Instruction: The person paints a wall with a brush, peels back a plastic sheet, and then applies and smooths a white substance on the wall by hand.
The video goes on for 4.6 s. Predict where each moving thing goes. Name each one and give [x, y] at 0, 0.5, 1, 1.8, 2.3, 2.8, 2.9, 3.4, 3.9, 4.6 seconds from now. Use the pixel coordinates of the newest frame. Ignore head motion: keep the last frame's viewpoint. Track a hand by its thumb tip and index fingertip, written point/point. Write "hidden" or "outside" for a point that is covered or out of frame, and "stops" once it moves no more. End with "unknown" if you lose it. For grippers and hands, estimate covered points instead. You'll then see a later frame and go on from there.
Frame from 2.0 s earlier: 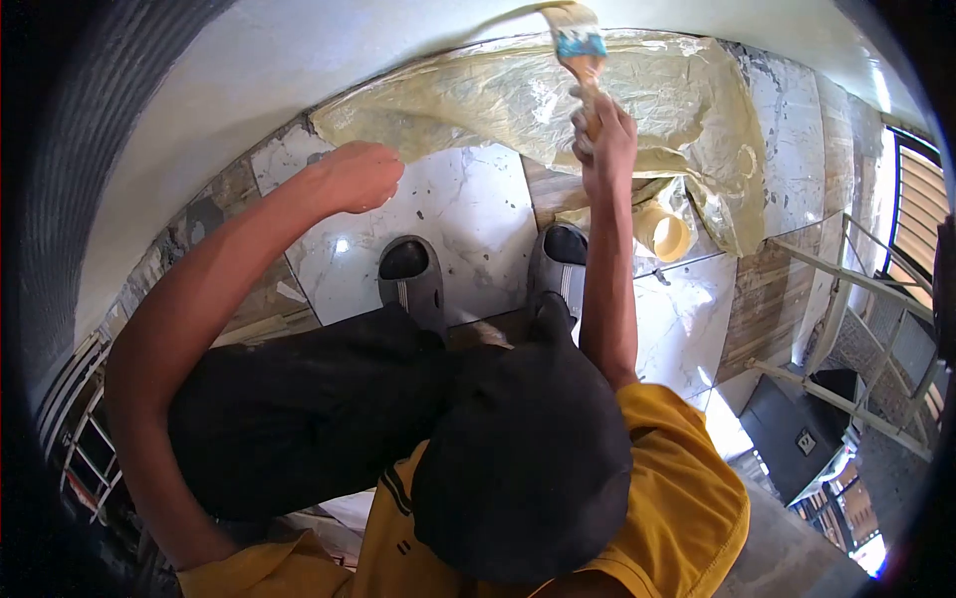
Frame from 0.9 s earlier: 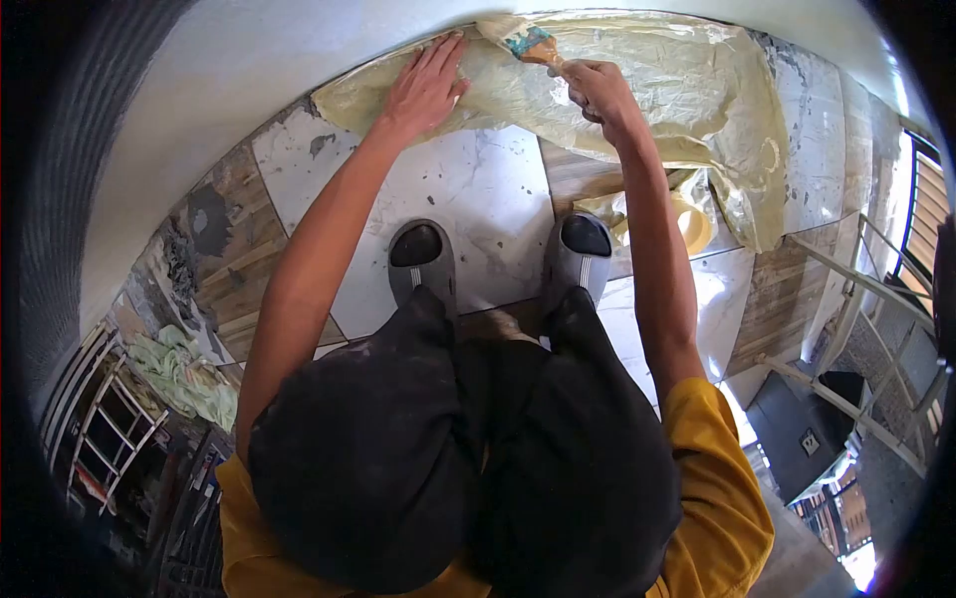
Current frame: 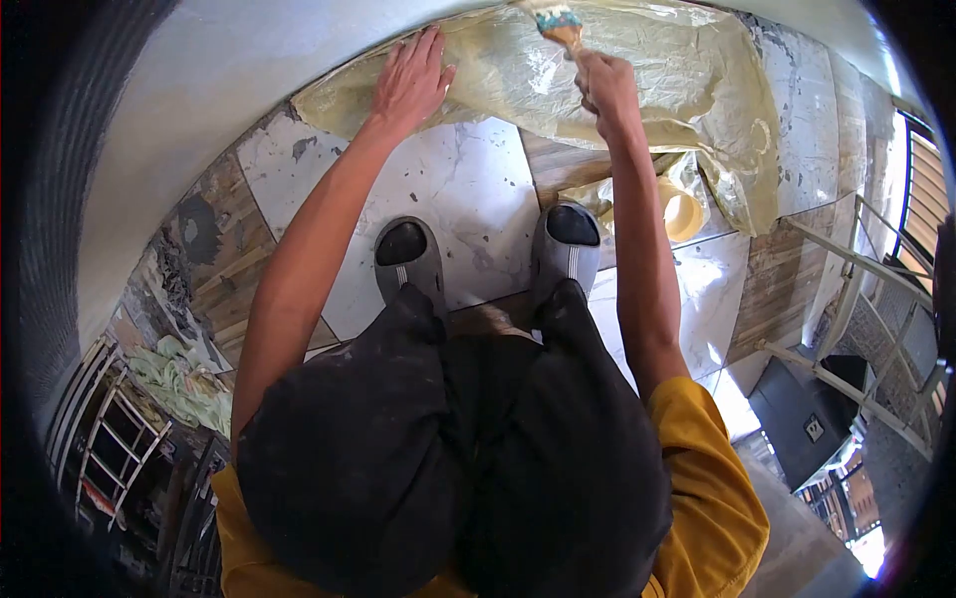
wooden-handled paintbrush with blue band: [563, 33] [553, 57] [561, 46] [700, 274] [689, 265] [687, 276] [687, 275] [637, 177] [508, 52] [563, 66]
left hand: [451, 67]/[439, 33] [474, 79]/[467, 44] [467, 96]/[464, 72] [464, 137]/[475, 109] [444, 139]/[452, 113] [443, 141]/[452, 114] [442, 142]/[450, 116] [432, 142]/[434, 113] [417, 140]/[413, 113] [423, 140]/[419, 116]
right hand: [579, 53]/[566, 65] [572, 79]/[558, 90] [579, 80]/[559, 81] [698, 312]/[708, 300] [683, 297]/[696, 289] [687, 307]/[683, 297] [691, 309]/[681, 299] [655, 215]/[640, 207] [524, 74]/[513, 82] [585, 101]/[569, 103]

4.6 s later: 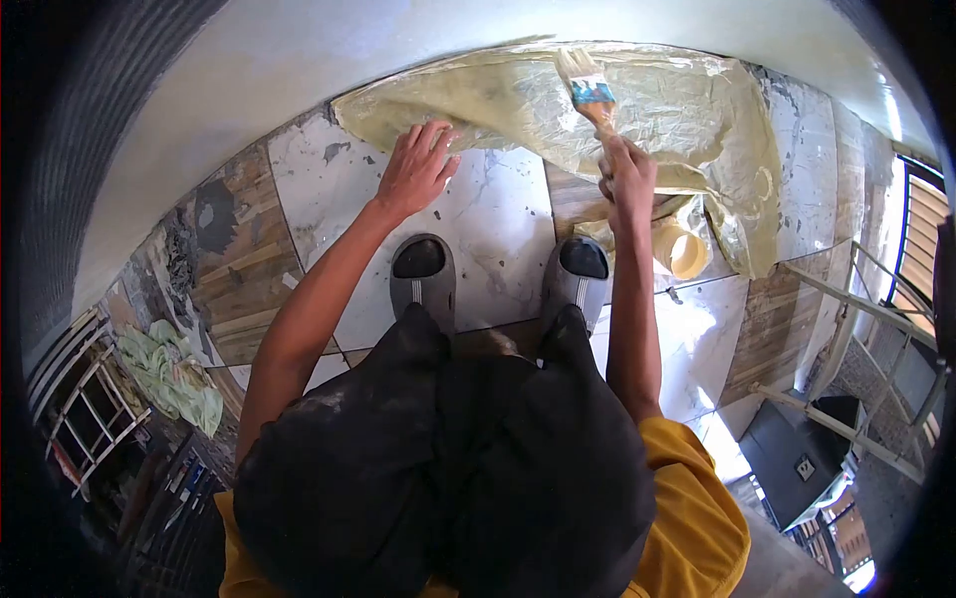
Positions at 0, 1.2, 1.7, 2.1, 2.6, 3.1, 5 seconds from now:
wooden-handled paintbrush with blue band: [595, 105] hidden hidden hidden [602, 96] [660, 77] [610, 45]

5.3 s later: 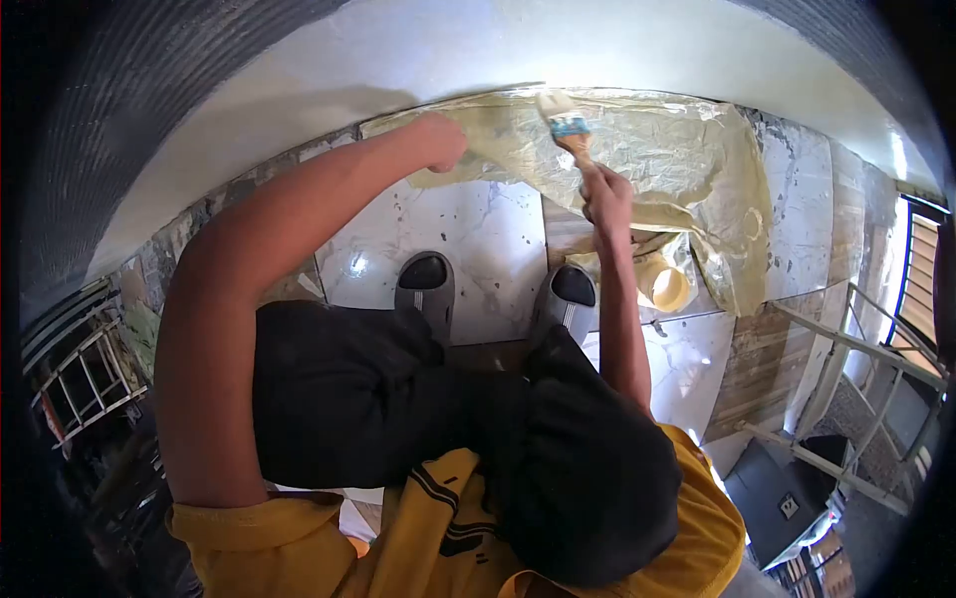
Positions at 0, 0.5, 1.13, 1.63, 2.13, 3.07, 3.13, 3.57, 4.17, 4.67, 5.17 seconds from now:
wooden-handled paintbrush with blue band: [572, 139] [531, 61] [503, 34] [488, 117] [497, 103] [690, 324] [687, 319] [704, 345] stops
left hand: [438, 159]/[440, 158] [426, 166]/[433, 157] [434, 168]/[436, 156] [408, 182]/[409, 179] [294, 160]/[297, 159] [424, 188]/[428, 168] [427, 189]/[429, 171] [439, 187]/[443, 169] [375, 72]/[375, 47] unknown
right hand: [589, 162]/[577, 166] [561, 104]/[546, 112] [569, 105]/[547, 97] [551, 172]/[569, 151] [538, 120]/[553, 108] [666, 330]/[648, 332] [663, 325]/[643, 326] [680, 362]/[670, 350] [772, 291]/[763, 282] [785, 190]/[779, 174] unknown

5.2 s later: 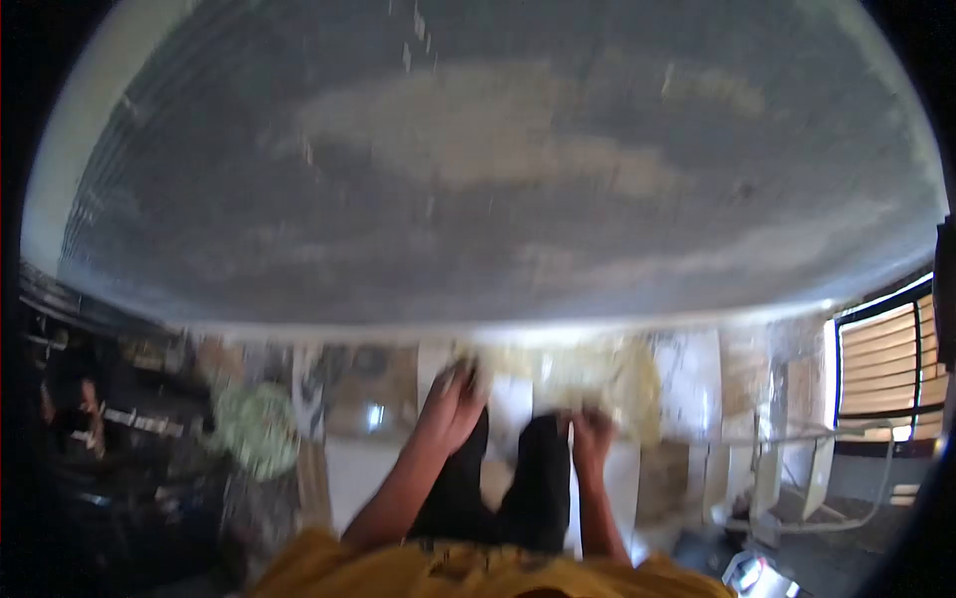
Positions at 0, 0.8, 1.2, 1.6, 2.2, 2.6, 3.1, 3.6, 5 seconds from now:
left hand: [457, 367]/[471, 362] [727, 421]/[715, 399] [793, 444]/[769, 412] [785, 427]/[787, 403] [705, 378]/[709, 417] [782, 483]/[779, 374] [594, 464]/[602, 429] [608, 472]/[571, 487] [327, 475]/[329, 425]
right hand: [577, 409]/[574, 414] [747, 453]/[726, 391] [799, 459]/[756, 445] [851, 415]/[800, 458] [810, 403]/[778, 428] [773, 328]/[674, 305] [635, 406]/[625, 395] [557, 556]/[590, 483] [702, 469]/[722, 422]

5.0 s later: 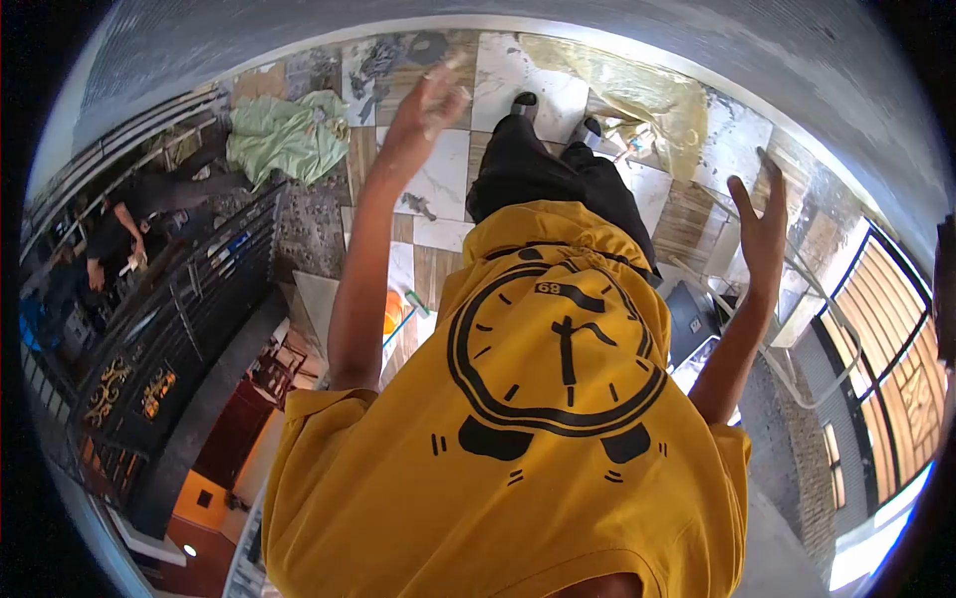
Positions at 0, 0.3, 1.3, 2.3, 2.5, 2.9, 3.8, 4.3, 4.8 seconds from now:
left hand: [467, 93]/[459, 61] [499, 205]/[503, 183] [444, 174]/[453, 176] [416, 174]/[442, 185] [440, 157]/[449, 156] [544, 187]/[545, 187] [494, 232]/[498, 220] [486, 245]/[482, 234] [490, 239]/[492, 222]
right hand: [738, 178]/[760, 156] [646, 195]/[648, 181] [674, 252]/[657, 255] [661, 259]/[647, 265] [646, 229]/[658, 231] [562, 205]/[558, 202] [552, 240]/[548, 223] [552, 239]/[544, 222] [553, 238]/[537, 224]

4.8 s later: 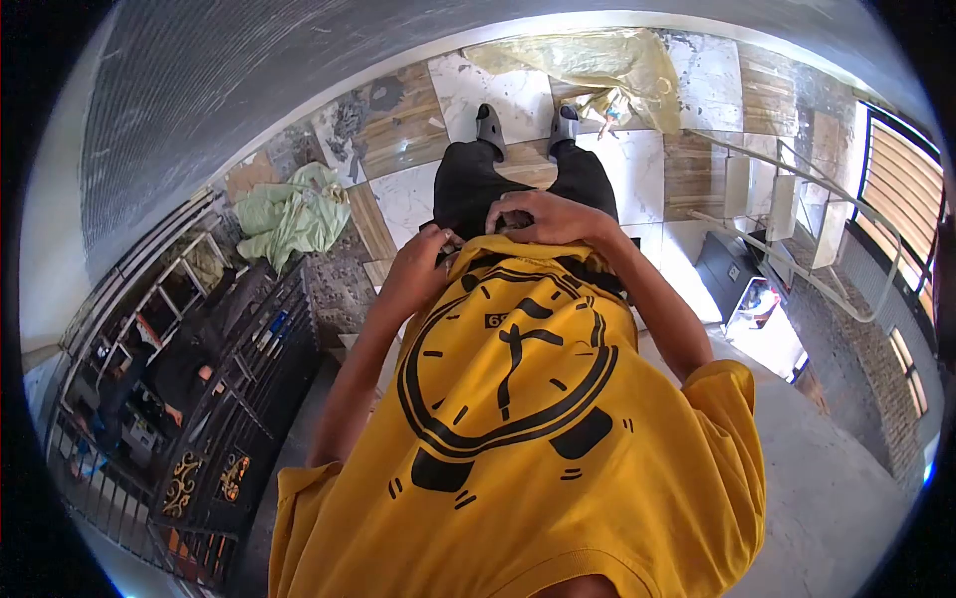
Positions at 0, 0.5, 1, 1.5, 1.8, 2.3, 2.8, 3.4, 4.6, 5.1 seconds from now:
left hand: [458, 260]/[457, 244] [462, 249]/[458, 231] [458, 240]/[460, 232] [489, 229]/[478, 221] [494, 224]/[483, 213] [490, 221]/[486, 214] [486, 221]/[483, 205] [496, 192]/[496, 205] [486, 225]/[485, 214] [471, 241]/[433, 203]
right hand: [512, 239]/[495, 232] [508, 232]/[490, 225] [514, 227]/[502, 221] [515, 220]/[503, 204] [519, 219]/[508, 199] [519, 222]/[504, 199] [518, 226]/[510, 208] [514, 222]/[515, 199] [536, 215]/[534, 187] [589, 188]/[578, 182]

